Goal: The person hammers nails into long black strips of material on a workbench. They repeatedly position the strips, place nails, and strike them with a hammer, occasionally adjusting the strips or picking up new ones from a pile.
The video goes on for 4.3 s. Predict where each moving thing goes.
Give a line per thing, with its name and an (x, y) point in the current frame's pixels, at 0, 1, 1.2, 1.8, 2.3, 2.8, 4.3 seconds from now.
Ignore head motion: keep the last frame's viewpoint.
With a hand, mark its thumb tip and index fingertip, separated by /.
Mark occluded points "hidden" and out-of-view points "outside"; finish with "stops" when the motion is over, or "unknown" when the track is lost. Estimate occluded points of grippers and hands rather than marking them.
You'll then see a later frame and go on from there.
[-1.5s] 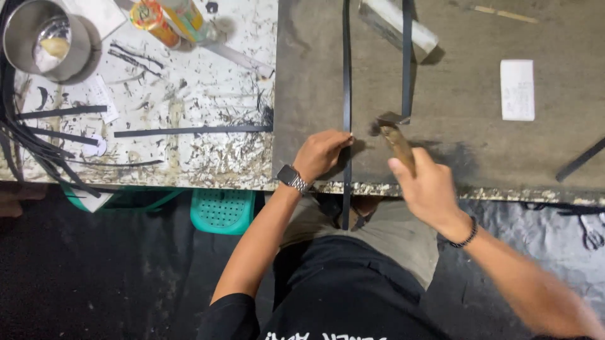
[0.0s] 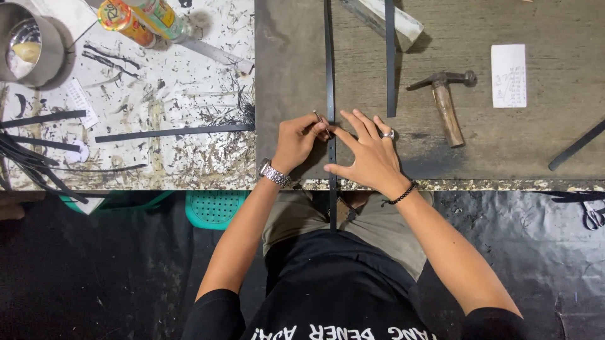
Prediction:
hammer with wooden handle: (445, 104) (449, 103) (461, 95) (423, 153) (453, 94) (451, 99) (451, 99)
thin nail-like metal punch: (320, 121) (328, 125) (331, 127) (336, 125) (335, 127) (325, 121) (325, 127)
left hand: (326, 121)/(327, 128) (324, 133)/(331, 131) (325, 130)/(332, 133) (327, 132)/(337, 129) (336, 135)/(337, 130) (328, 125)/(328, 124) (326, 132)/(327, 129)
right hand: (325, 168)/(332, 130) (441, 111)/(468, 108) (452, 106)/(459, 110) (383, 160)/(387, 163) (442, 105)/(463, 105) (331, 158)/(332, 125) (326, 171)/(333, 133)

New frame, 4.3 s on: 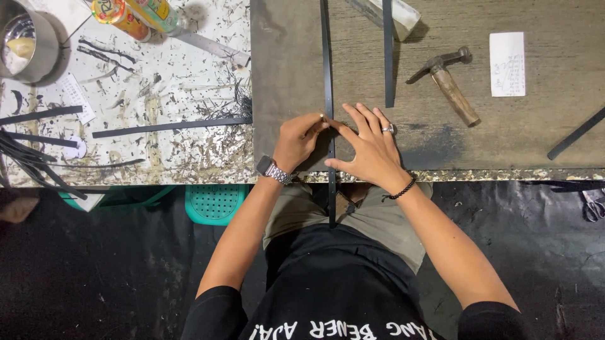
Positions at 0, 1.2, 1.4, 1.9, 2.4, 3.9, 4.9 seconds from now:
hammer with wooden handle: (450, 87) (366, 136) (414, 113) (445, 94) (445, 94) (457, 86) (397, 110)
thin nail-like metal punch: (323, 118) (332, 121) (333, 121) (332, 123) (304, 99) (332, 112) (324, 106)
left hand: (325, 123)/(325, 120) (324, 126)/(333, 123) (325, 126)/(334, 123) (333, 129)/(333, 126) (301, 92)/(308, 98) (325, 117)/(332, 116) (324, 110)/(328, 116)
right hand: (325, 163)/(331, 124) (369, 150)/(380, 150) (404, 127)/(418, 128) (346, 136)/(349, 109) (332, 146)/(333, 116) (448, 96)/(457, 99) (390, 118)/(405, 111)

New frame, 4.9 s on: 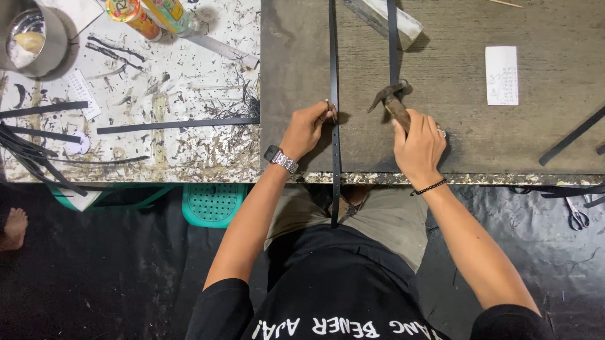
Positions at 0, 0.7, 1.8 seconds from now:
hammer with wooden handle: (400, 113) (382, 123) (448, 99)
left hand: (330, 111)/(333, 117) (329, 118)/(337, 119) (319, 96)/(323, 106)
right hand: (393, 121)/(407, 115) (375, 139)/(385, 136) (331, 144)/(335, 114)

